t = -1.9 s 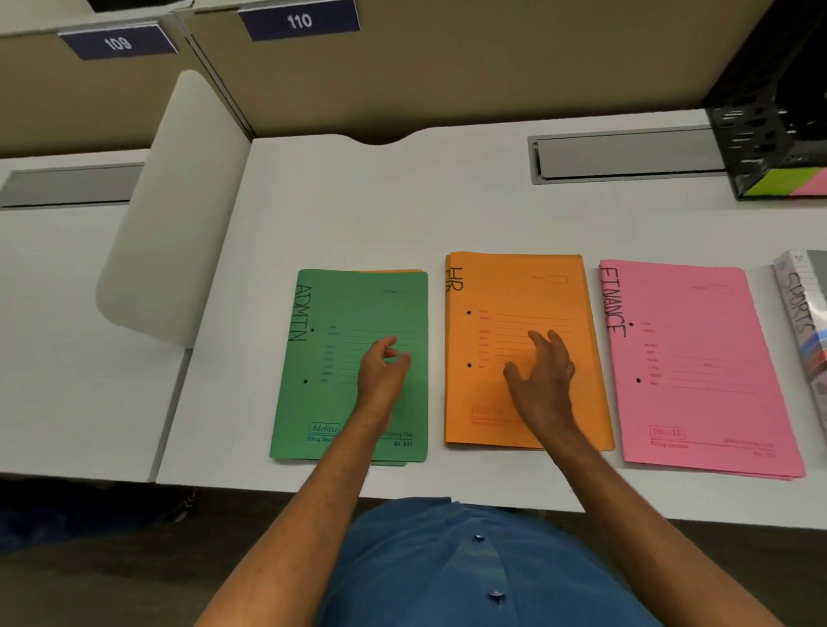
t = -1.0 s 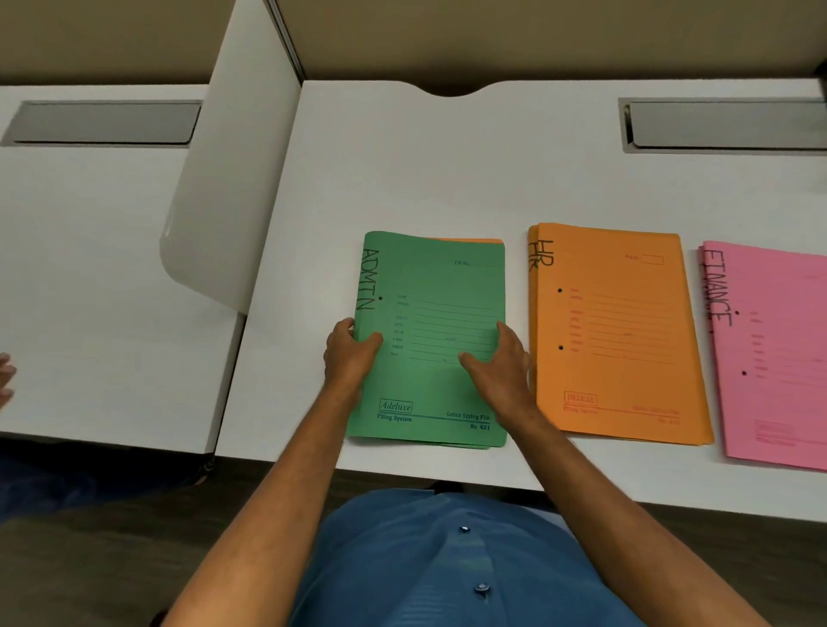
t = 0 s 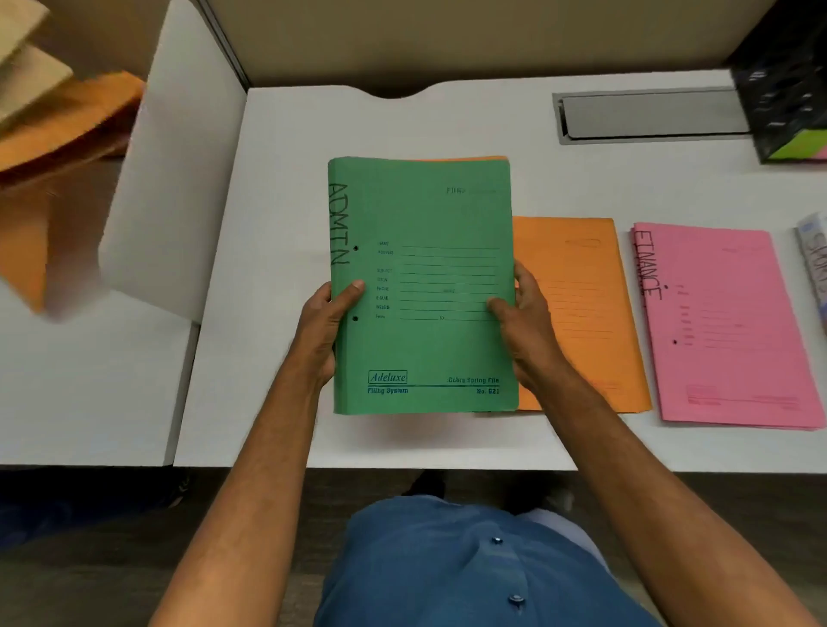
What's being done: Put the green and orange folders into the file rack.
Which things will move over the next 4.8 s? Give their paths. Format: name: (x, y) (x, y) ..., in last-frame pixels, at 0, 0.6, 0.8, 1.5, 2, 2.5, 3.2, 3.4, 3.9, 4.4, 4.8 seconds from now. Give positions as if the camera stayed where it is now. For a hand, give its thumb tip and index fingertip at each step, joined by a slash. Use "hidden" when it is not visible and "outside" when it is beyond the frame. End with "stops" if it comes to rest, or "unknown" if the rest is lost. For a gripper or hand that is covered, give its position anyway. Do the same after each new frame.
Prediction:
green and orange ADMIN folders: (423, 284) outside outside outside outside outside outside outside outside outside outside
left hand: (371, 287)/(369, 281) (816, 302)/(780, 277) outside outside outside outside outside outside outside outside outside/(821, 171)
right hand: (499, 305)/(509, 260) outside outside outside outside outside outside outside outside outside outside

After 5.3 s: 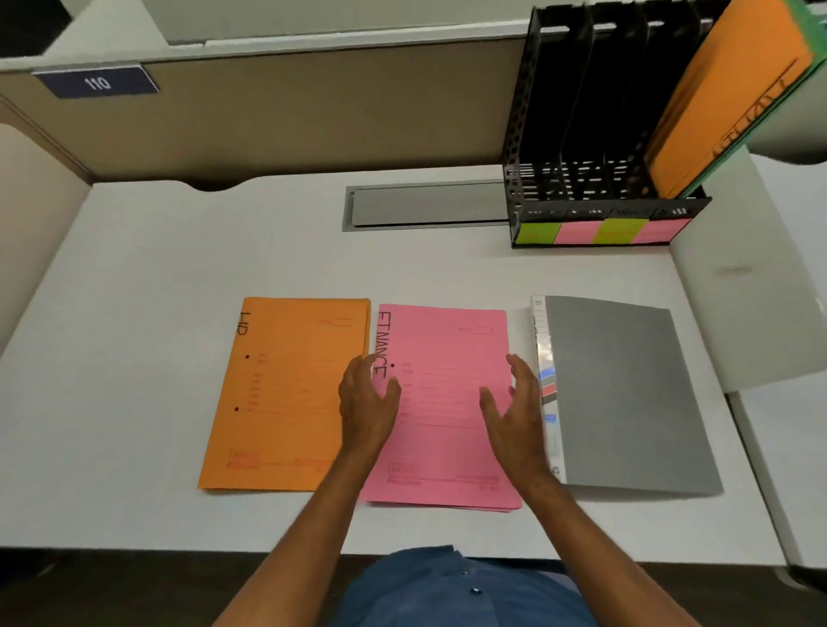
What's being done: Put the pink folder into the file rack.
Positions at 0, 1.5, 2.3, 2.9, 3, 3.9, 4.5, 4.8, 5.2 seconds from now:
pink FINANCE folders: (442, 403) (444, 371) (701, 189) outside outside (758, 6) (692, 63) (698, 61) (702, 74)
left hand: (392, 382)/(375, 358) (413, 373)/(421, 355) (661, 321)/(651, 235) (632, 226)/(638, 200) (595, 214)/(605, 191) (558, 173)/(531, 147) (556, 178)/(531, 148) (556, 173)/(535, 146) (557, 196)/(541, 166)
right hand: (483, 390)/(509, 357) (448, 396)/(465, 379) (656, 245)/(659, 236) (804, 157)/(823, 159) (806, 138)/(818, 144) (703, 75)/(698, 85) (648, 131)/(692, 105) (650, 136)/(693, 116) (651, 174)/(700, 150)

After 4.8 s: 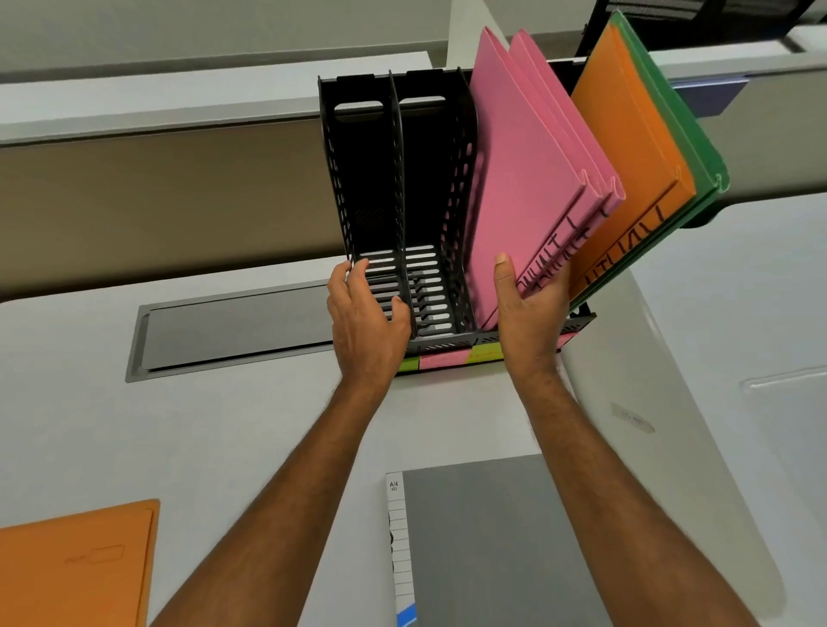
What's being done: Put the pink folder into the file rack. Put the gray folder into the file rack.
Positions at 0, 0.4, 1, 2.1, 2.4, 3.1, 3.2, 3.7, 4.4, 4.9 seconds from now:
pink FINANCE folders: (536, 181) (543, 208) stops
gray SPORTS binder: (488, 546) (488, 546) (488, 546) (479, 533) (450, 511) (539, 456) (574, 434) (625, 261) (556, 132) (520, 162)
left hand: (397, 299)/(363, 262) (392, 347)/(364, 304) (417, 542)/(374, 488) outside outside outside outside (385, 441)/(389, 398) (387, 301)/(350, 268) (379, 309)/(349, 267)
right hand: (503, 258)/(553, 230) (510, 314)/(569, 276) (545, 540)/(595, 491) outside outside/(516, 618) outside/(530, 626) outside/(588, 625) (552, 461)/(611, 393) (471, 211)/(538, 188) (441, 233)/(517, 202)

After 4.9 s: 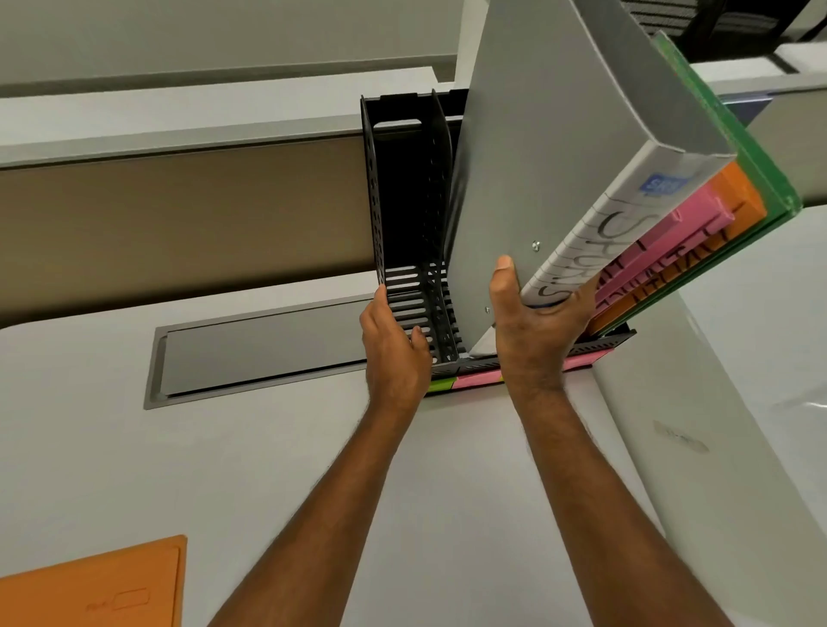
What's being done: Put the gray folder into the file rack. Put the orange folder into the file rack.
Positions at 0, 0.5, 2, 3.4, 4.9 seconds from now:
gray SPORTS binder: (569, 181) (516, 221) (497, 249) stops
orange HR folders: (101, 588) (101, 588) (101, 588) (237, 562) (411, 429)
left hand: (414, 329)/(383, 287) (414, 328)/(380, 287) (369, 488)/(345, 446) outside outside
right hand: (502, 255)/(579, 223) (469, 299)/(534, 270) (487, 480)/(534, 430) outside outside

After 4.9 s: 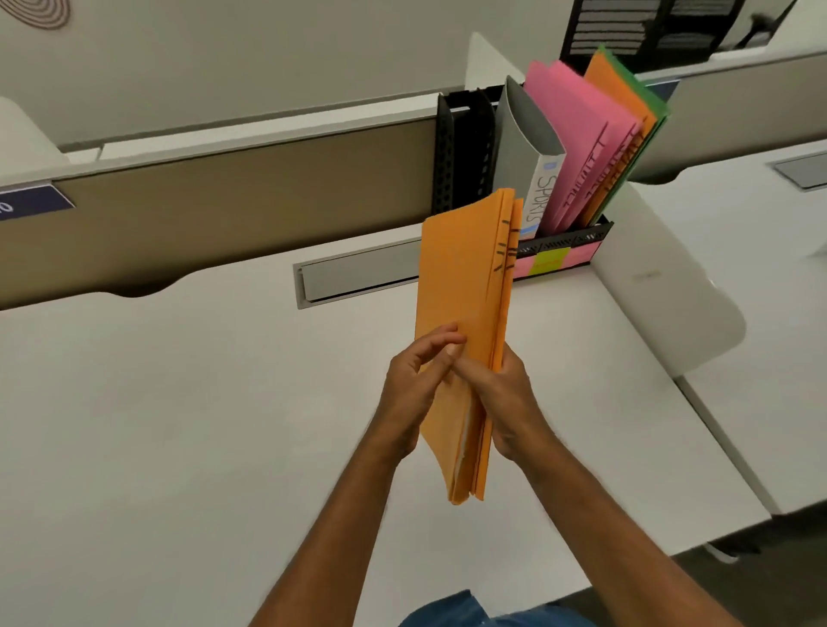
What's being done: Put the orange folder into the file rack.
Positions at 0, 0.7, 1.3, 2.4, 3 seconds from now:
orange HR folders: (468, 330) (577, 194) (592, 74) (504, 78) (496, 94)
left hand: (454, 342)/(464, 332) (518, 254)/(502, 240) (460, 229)/(452, 226) (461, 238)/(455, 235) (460, 240)/(454, 236)
right hand: (450, 341)/(471, 325) (561, 254)/(579, 239) (586, 147)/(603, 139) (488, 152)/(514, 134) (478, 175)/(504, 157)

